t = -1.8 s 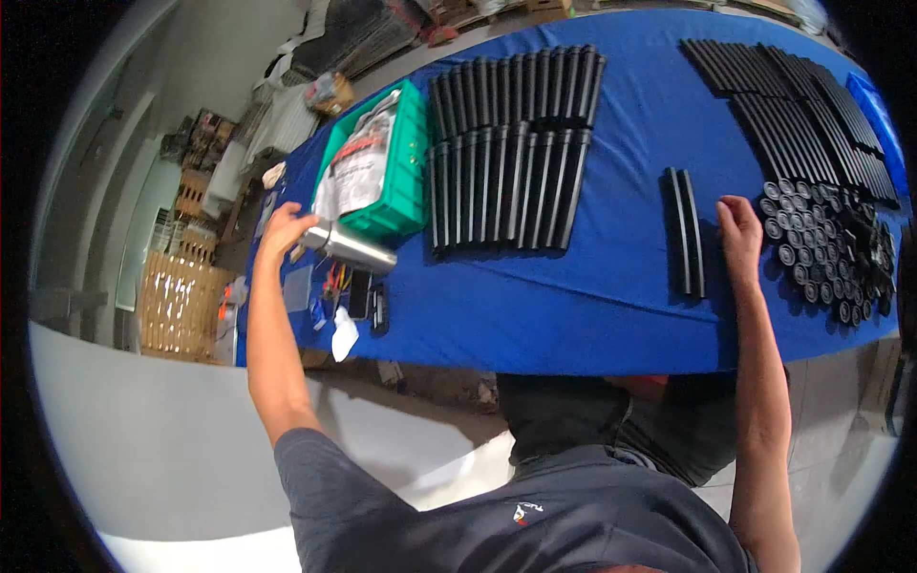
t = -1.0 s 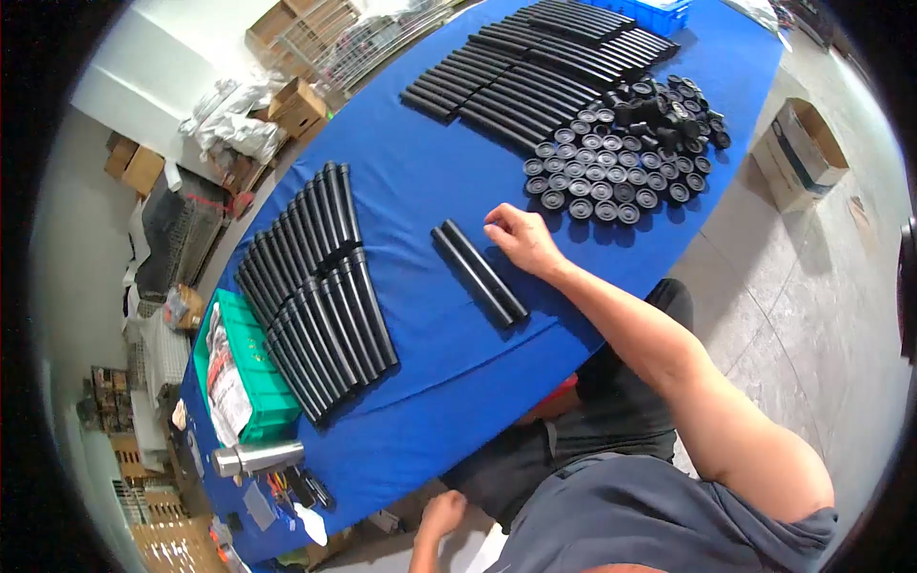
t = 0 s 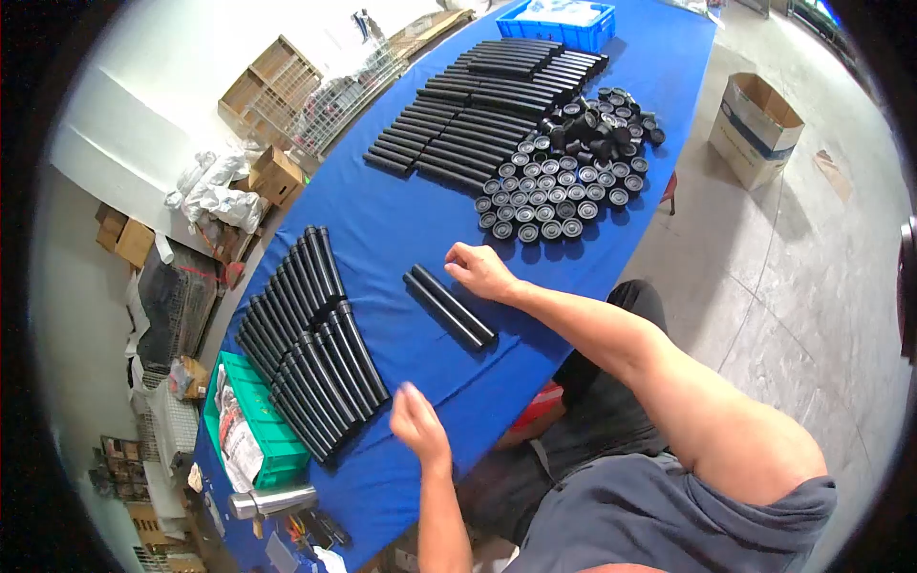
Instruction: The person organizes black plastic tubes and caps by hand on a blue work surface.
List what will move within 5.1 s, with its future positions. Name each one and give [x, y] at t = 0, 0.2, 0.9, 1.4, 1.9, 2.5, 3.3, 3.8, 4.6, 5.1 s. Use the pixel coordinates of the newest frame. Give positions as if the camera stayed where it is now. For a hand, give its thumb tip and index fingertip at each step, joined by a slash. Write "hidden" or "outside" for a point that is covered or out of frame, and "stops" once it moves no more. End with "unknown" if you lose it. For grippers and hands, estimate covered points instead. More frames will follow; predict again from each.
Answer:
black plastic cap: hidden hidden hidden [563, 110] [517, 144] [503, 255] [516, 258] [514, 279] [526, 253] [524, 252]
left hand: [406, 388]/[420, 414] [380, 317]/[394, 331] [394, 311]/[389, 318] [397, 308]/[394, 318] [398, 309]/[395, 317] [400, 310]/[396, 318] [399, 310]/[400, 317] stops
right hand: [448, 268]/[452, 262] [448, 246]/[449, 238] [591, 131]/[553, 106] [590, 125]/[561, 111] [551, 155]/[512, 148] [529, 266]/[508, 262] [542, 274]/[537, 269] [530, 292]/[516, 284] [532, 263]/[534, 243] [564, 140]/[545, 128]

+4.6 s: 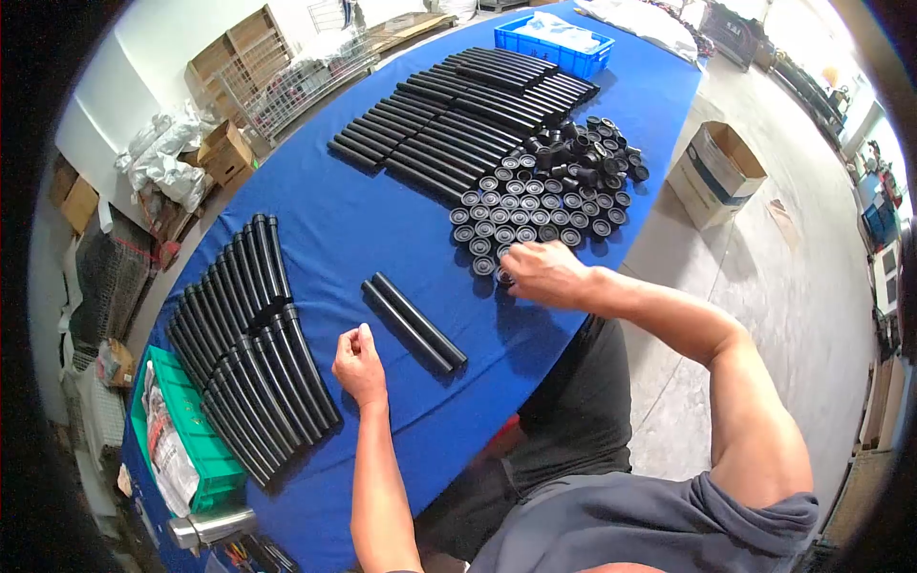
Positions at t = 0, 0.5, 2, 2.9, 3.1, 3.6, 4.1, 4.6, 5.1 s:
black plastic cap: hidden hidden [550, 129] [524, 272] stops
black plastic cap: hidden hidden hidden [536, 268] [554, 270] [557, 281] [548, 279] stops
right hand: [513, 287]/[518, 265] [553, 162]/[534, 147] [557, 141]/[550, 117] [531, 280]/[524, 257] [564, 289]/[555, 260] [562, 301]/[562, 274] [567, 230]/[579, 214] [543, 174]/[550, 166] [541, 147]/[547, 145]

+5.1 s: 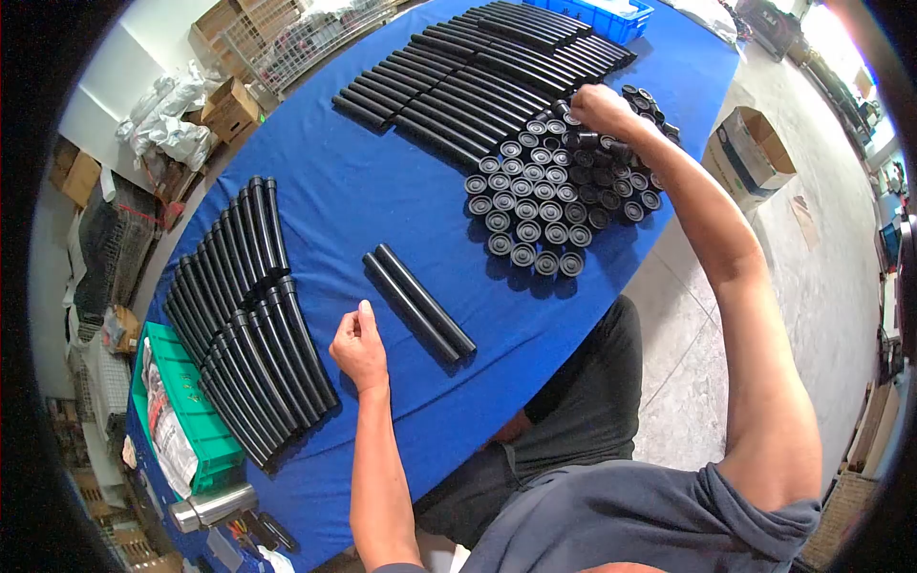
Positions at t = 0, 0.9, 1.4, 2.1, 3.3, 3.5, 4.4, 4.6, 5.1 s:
right hand: [572, 113]/[579, 111] [548, 111]/[550, 105] [557, 83]/[550, 79] [563, 109]/[563, 103] [582, 93]/[585, 94] [589, 92]/[589, 89] [590, 99]/[593, 98] [595, 116]/[596, 115] [599, 142]/[590, 127]

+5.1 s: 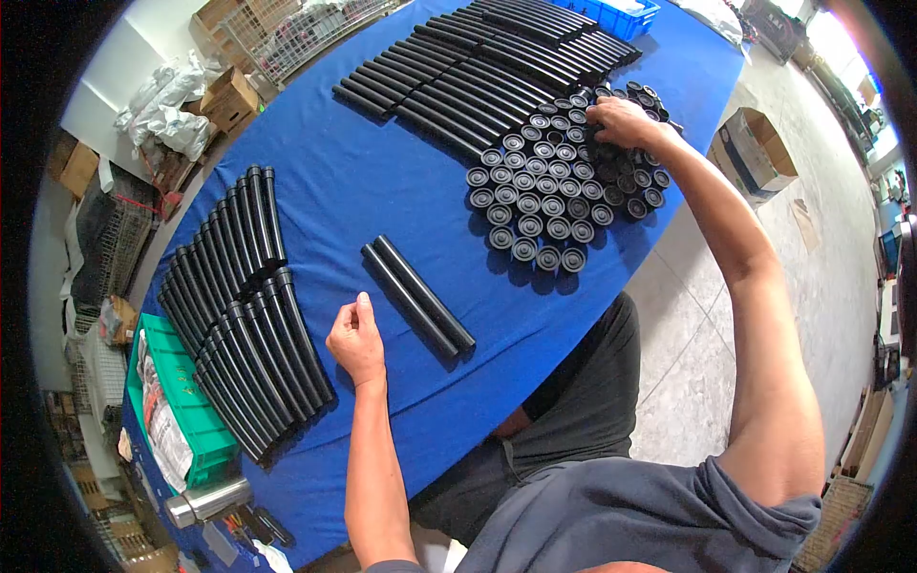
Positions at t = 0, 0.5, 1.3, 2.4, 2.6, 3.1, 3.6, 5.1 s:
black plastic cap: hidden hidden hidden hidden hidden hidden [593, 122] [620, 245]
right hand: [603, 138]/[595, 123] [602, 126]/[589, 112] [593, 121]/[585, 100] [619, 153]/[609, 146] [615, 148]/[608, 142] [599, 116]/[602, 112] [593, 134]/[596, 120] [623, 262]/[630, 232]

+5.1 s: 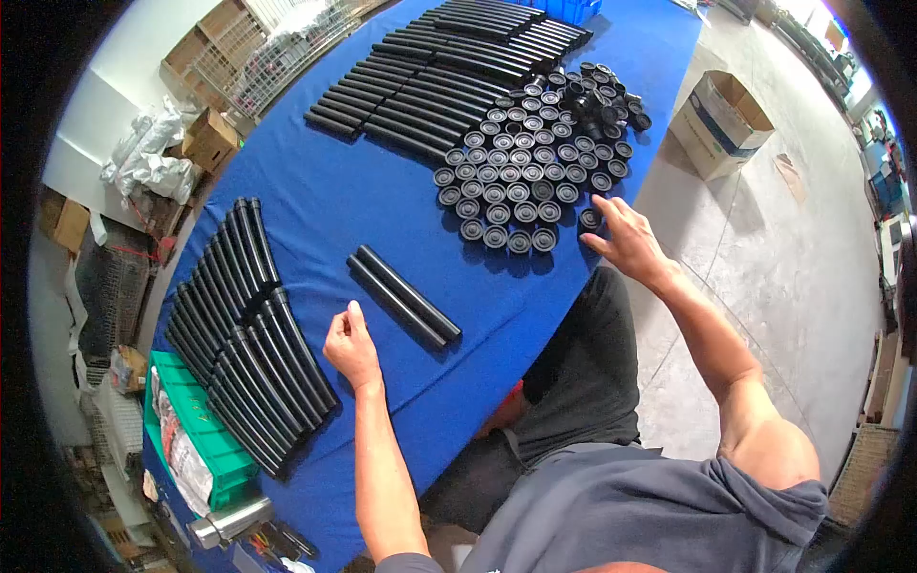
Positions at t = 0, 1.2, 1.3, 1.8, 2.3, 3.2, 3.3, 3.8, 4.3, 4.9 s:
black plastic cap: [590, 219] [571, 213] stops
right hand: [593, 235]/[595, 204] [556, 183]/[556, 163] [587, 145]/[581, 131] [604, 140]/[593, 120] [603, 143]/[599, 127] [576, 113]/[590, 99] [577, 109]/[589, 98] [643, 133]/[652, 124] [647, 150]/[642, 132] [645, 139]/[639, 122]

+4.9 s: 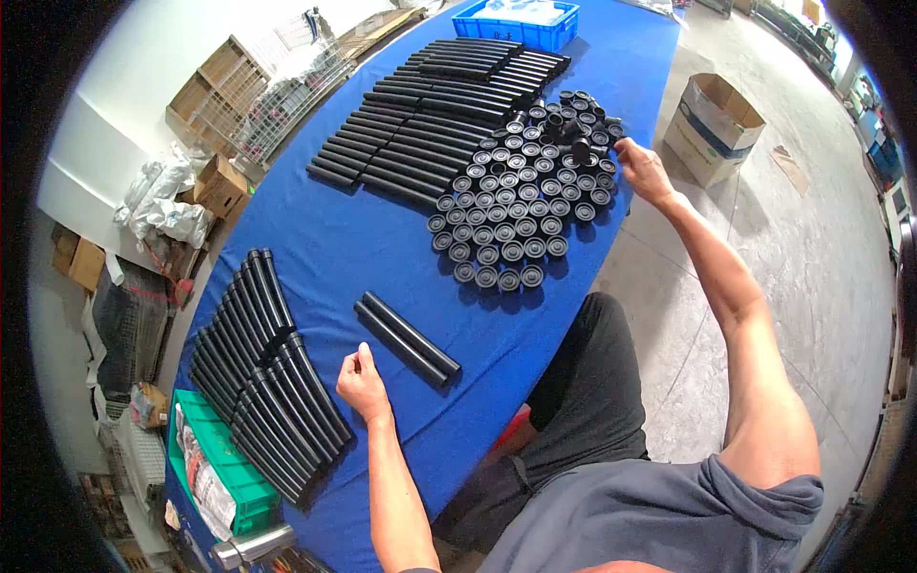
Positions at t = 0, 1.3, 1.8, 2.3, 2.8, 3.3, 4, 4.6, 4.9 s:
black plastic cap: hidden hidden hidden [582, 144] [635, 119] [622, 107] stops
right hand: [626, 161]/[619, 145] [617, 139]/[616, 138] [617, 149]/[622, 157] [576, 153]/[588, 138] [631, 121]/[635, 106] [617, 109]/[623, 99] [611, 119]/[624, 127] [603, 103]/[616, 97] [571, 138]/[566, 114]

